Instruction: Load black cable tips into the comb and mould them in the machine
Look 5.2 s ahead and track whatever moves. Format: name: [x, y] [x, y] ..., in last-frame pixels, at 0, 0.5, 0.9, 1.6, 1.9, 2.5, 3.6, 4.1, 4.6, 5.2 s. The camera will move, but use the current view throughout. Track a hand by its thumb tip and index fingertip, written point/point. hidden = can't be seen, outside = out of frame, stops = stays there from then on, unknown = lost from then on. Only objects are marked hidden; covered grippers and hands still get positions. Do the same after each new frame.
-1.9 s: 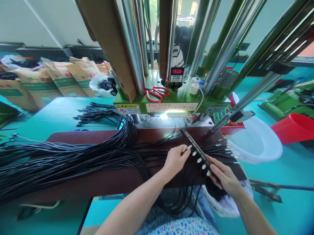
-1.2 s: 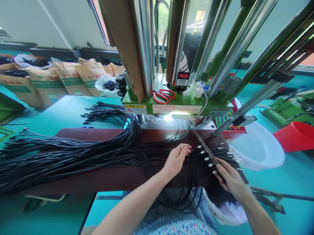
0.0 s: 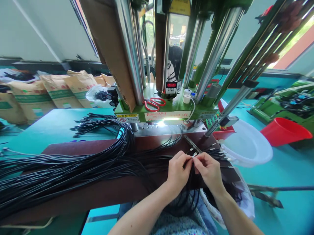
dark metal comb bar: [196, 148] [196, 148] [196, 148] [196, 148] [196, 148] [196, 148] [200, 154] [203, 152] [203, 153] [204, 155]
single black cable with metal tip: [191, 171] [183, 166] [189, 169] [193, 174] [189, 171] [188, 172] [182, 163] [186, 159] [186, 159] [184, 156]
bunch of black cables with metal tips: [190, 193] [190, 193] [190, 193] [190, 193] [190, 193] [190, 193] [188, 183] [192, 179] stops
left hand: [191, 159]/[193, 161] [185, 151]/[187, 156] [193, 156]/[192, 158] [192, 161]/[193, 164] [189, 158]/[190, 163] [188, 160]/[190, 163] [186, 146]/[186, 151] [189, 146]/[190, 150] [189, 146]/[189, 151] [190, 144]/[189, 147]
right hand: [194, 157]/[195, 162] [215, 160]/[217, 164] [206, 160]/[202, 155] [196, 161]/[196, 160] [194, 159]/[192, 158] [192, 159]/[190, 156] [211, 170]/[204, 157] [213, 172]/[208, 157] [213, 172]/[208, 157] [213, 174]/[212, 158]

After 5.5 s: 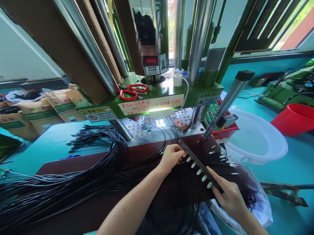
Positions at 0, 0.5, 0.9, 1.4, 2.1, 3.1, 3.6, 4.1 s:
dark metal comb bar: [199, 164] [199, 164] [199, 163] [198, 162] [195, 159] [181, 160] stops
single black cable with metal tip: [179, 166] [174, 163] [178, 168] [179, 167] [181, 178] [184, 179] [181, 173] [183, 180]
bunch of black cables with metal tips: [189, 192] [189, 192] [189, 191] [189, 191] [191, 192] [183, 200] stops
left hand: [184, 152]/[184, 154] [179, 148]/[176, 157] [184, 157]/[183, 159] [183, 155]/[183, 158] [186, 169]/[179, 166] [191, 169]/[183, 168] [186, 162]/[183, 163] [190, 169]/[185, 169]
right hand: [214, 184]/[209, 167] [214, 183]/[209, 168] [214, 183]/[209, 167] [213, 182]/[207, 166] [214, 178]/[208, 169] [191, 163]/[191, 165] [209, 168]/[208, 167] [191, 164]/[189, 166]

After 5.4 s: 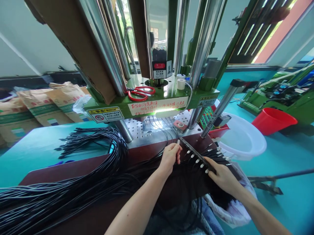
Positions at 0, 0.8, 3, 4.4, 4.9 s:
bunch of black cables with metal tips: [191, 184] [191, 182] [184, 177] stops
bunch of black cables with moulded tips: [166, 137] [166, 137] [166, 139] [169, 135] [168, 129]
left hand: [180, 146]/[181, 150] [188, 149]/[186, 155] [162, 137]/[163, 135] [170, 125]/[172, 123] [169, 122]/[173, 119]

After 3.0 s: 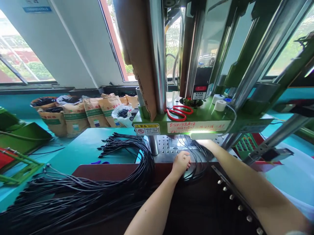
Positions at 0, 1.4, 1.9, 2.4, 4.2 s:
bunch of black cables with moulded tips: [195, 162] [200, 158] [200, 153] [208, 170] [270, 197]
left hand: [188, 158]/[190, 155] [200, 146]/[202, 144] [200, 143]/[205, 140] [207, 155]/[212, 160] [138, 168]/[137, 169]

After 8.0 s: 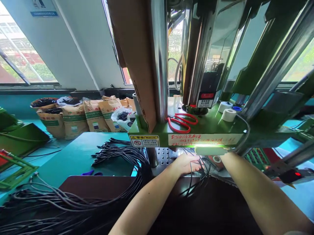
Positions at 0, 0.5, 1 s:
left hand: [199, 157]/[203, 159] [181, 154]/[180, 151] [183, 149]/[181, 149]

